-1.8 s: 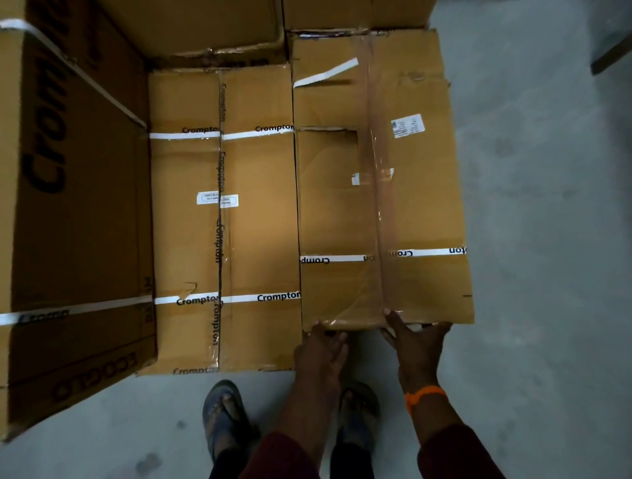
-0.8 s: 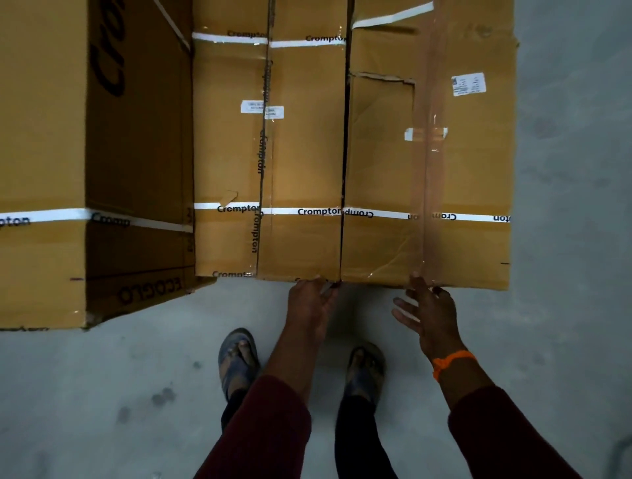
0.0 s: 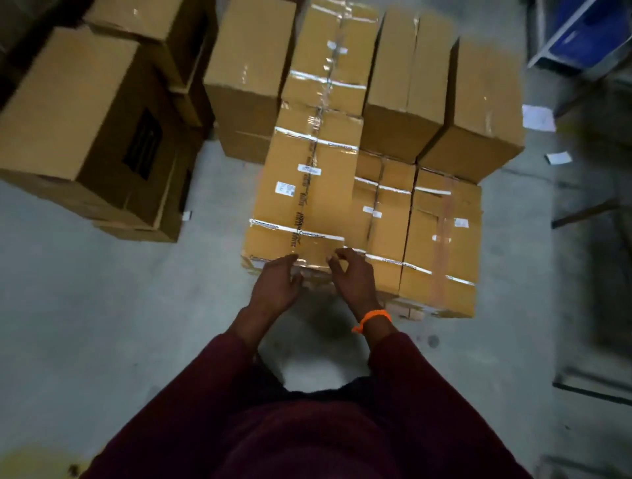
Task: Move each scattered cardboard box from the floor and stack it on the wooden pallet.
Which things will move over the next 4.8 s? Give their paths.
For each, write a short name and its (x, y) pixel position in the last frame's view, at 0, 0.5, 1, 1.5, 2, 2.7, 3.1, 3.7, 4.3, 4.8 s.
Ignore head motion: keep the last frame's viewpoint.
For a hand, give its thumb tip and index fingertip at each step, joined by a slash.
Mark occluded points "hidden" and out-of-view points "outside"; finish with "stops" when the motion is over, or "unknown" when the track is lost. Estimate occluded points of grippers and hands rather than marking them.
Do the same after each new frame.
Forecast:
plain brown ceiling fan box: (84, 114) (84, 114) (84, 114) (86, 118) (70, 100) (226, 167) (371, 200) (428, 199) (388, 201) (385, 199)
left hand: (301, 276)/(294, 259) (161, 192)/(159, 178) (15, 107)/(13, 104) outside outside (7, 68)/(62, 49) (291, 137)/(303, 106) (409, 216)/(398, 191) (358, 241)/(353, 215) (357, 250)/(360, 223)
right hand: (330, 261)/(335, 255) (194, 174)/(197, 175) (67, 119)/(73, 125) (48, 149)/(77, 162) (10, 91)/(40, 96) (174, 207)/(203, 200) (373, 250)/(410, 247) (481, 241)/(500, 230) (422, 254)/(433, 242) (411, 263)/(424, 252)

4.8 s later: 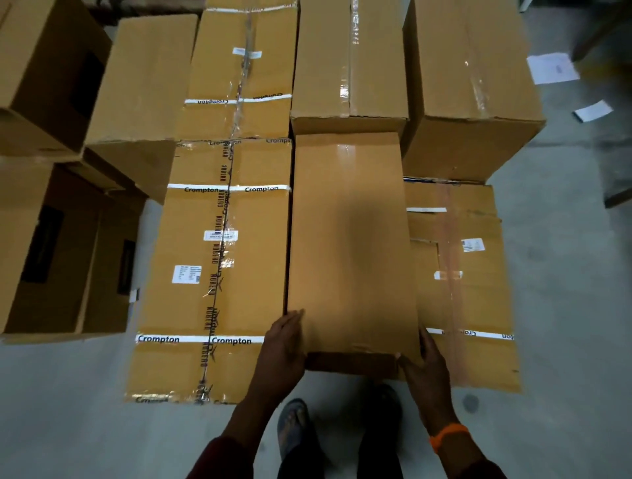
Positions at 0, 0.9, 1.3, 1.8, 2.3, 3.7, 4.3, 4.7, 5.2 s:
tall taped brown box with scuffed edge: (143, 91) (143, 91) (143, 91) (143, 91) (148, 78) outside outside outside (533, 265)
left hand: (302, 356)/(300, 311) outside outside outside (72, 118)/(72, 114) unknown
right hand: (398, 356)/(417, 328) outside/(29, 413) outside outside/(7, 114) (136, 106)/(160, 111) outside unknown

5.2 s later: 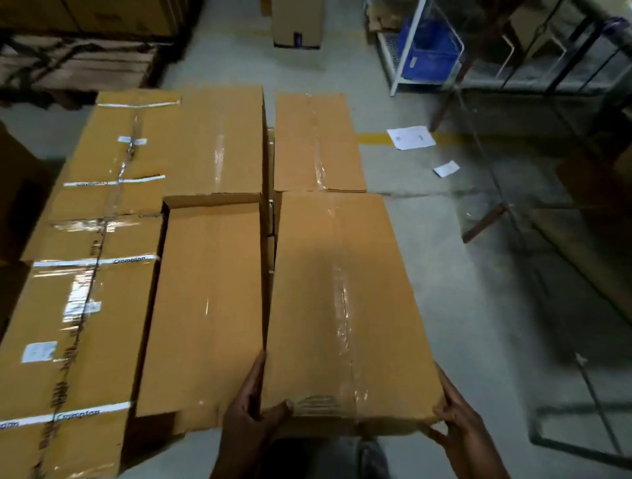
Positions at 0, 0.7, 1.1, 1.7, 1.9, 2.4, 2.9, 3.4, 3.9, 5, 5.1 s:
tall taped brown box with scuffed edge: (348, 306) (329, 299) (329, 288) (347, 277) stops
cross-taped brown box: (23, 238) (23, 238) (23, 238) (23, 238) (23, 238) (23, 238) (23, 238) (23, 238) (23, 238) outside outside
left hand: (294, 404)/(262, 348) (298, 399)/(276, 361) (300, 396)/(277, 364) outside outside outside outside outside outside outside outside
right hand: (432, 408)/(430, 368) (382, 398)/(397, 360) (383, 394)/(398, 366) outside outside outside outside outside outside/(27, 195) outside outside

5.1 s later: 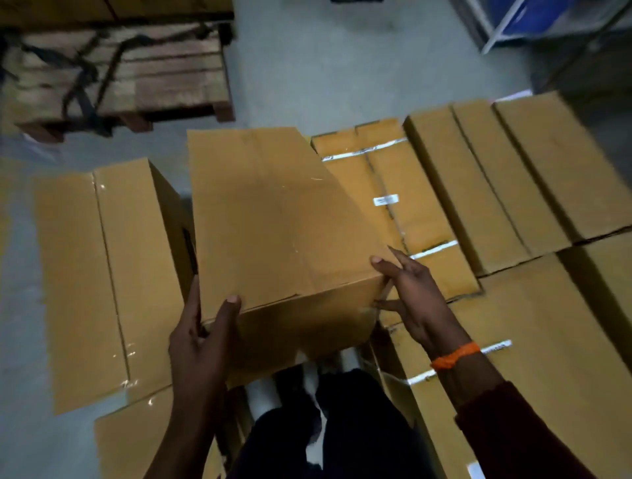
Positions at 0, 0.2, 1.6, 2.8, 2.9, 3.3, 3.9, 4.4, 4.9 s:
cross-taped brown box: (281, 242) (319, 208) outside (545, 434) (546, 440) stops
brown Crompton fan box: (133, 439) (133, 439) (133, 439) (133, 439) (133, 439) (133, 439) (133, 439) (202, 436) outside
left hand: (232, 296)/(199, 268) (265, 335)/(201, 267) outside outside outside outside outside outside outside
right hand: (373, 260)/(372, 246) (453, 273)/(454, 250) outside outside outside outside outside outside outside

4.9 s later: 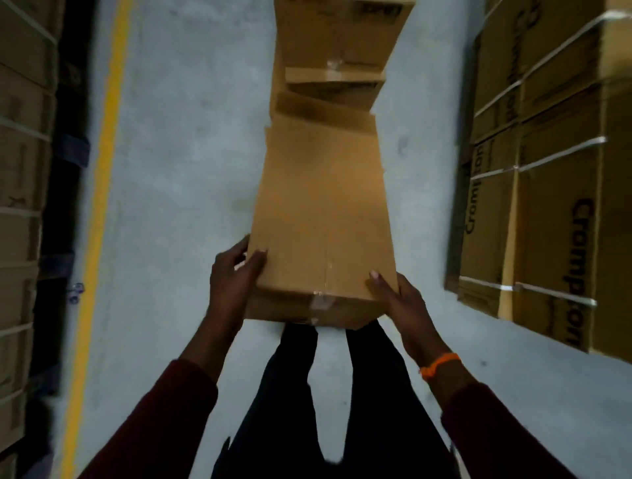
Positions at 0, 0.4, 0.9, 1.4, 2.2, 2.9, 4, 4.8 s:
cross-taped brown box: (617, 227) (617, 227) (617, 227) (617, 227) (617, 227) (617, 227) (617, 227) outside
brown Crompton fan box: (321, 217) (399, 381) hidden hidden outside outside outside outside
left hand: (264, 247)/(257, 234) (437, 410)/(430, 352) unknown
right hand: (372, 272)/(374, 267) outside unknown

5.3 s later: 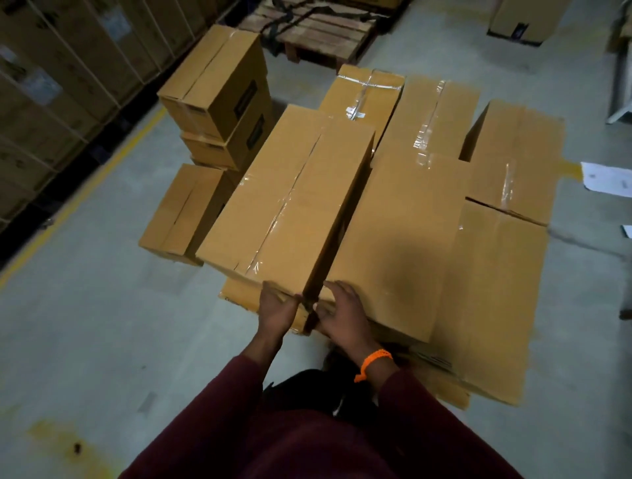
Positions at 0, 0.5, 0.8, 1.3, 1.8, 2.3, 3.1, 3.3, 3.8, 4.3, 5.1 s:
brown Crompton ceiling fan box: (188, 213) (188, 213) (188, 213) (188, 213) (188, 208) (186, 212) (81, 254) (71, 251) (128, 235) (512, 467) (534, 301)
left hand: (302, 296)/(281, 288) (234, 308)/(225, 295) (131, 294)/(132, 285) (98, 226)/(102, 224) (138, 231)/(132, 230) (129, 222)/(134, 222) outside outside unknown
right hand: (318, 303)/(325, 280) (250, 320)/(255, 307) (137, 295)/(145, 288) (126, 233)/(122, 228) (165, 232)/(183, 236) (169, 227)/(176, 228) (26, 200)/(37, 212) outside outside outside outside

